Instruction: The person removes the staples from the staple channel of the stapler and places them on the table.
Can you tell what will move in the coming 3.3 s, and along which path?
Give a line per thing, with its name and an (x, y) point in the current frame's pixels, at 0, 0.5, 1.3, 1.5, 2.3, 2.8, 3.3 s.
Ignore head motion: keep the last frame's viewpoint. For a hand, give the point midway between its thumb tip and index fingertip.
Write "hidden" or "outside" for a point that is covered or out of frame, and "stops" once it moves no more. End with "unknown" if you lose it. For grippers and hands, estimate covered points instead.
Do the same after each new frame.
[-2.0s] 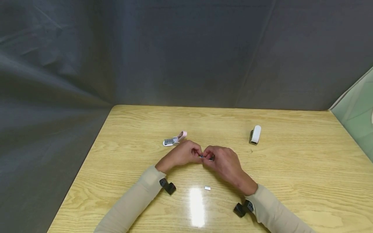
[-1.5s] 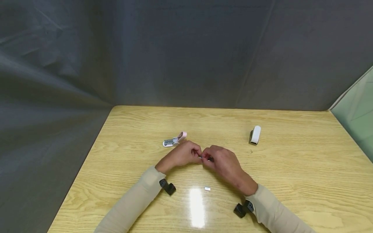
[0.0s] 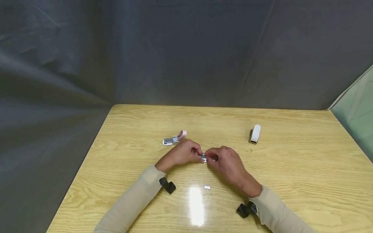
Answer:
blue stapler: (205, 159) (211, 158) (206, 158) (206, 158) (217, 159) stops
right hand: (211, 158) (209, 158) (214, 159) (215, 161) (219, 176) (219, 177) (222, 176)

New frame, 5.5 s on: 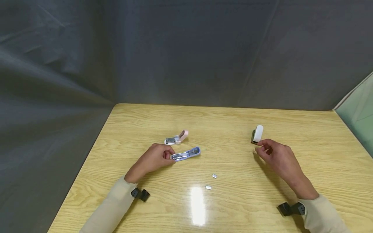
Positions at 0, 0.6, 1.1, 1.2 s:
left hand: (179, 159) (180, 158) (208, 149) (216, 148)
right hand: (262, 147) (267, 146) (268, 142) (267, 141)

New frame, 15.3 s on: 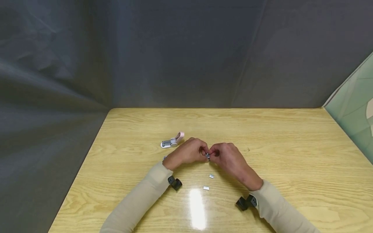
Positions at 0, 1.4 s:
white and olive stapler: (209, 158) (220, 155)
right hand: (215, 156) (227, 171)

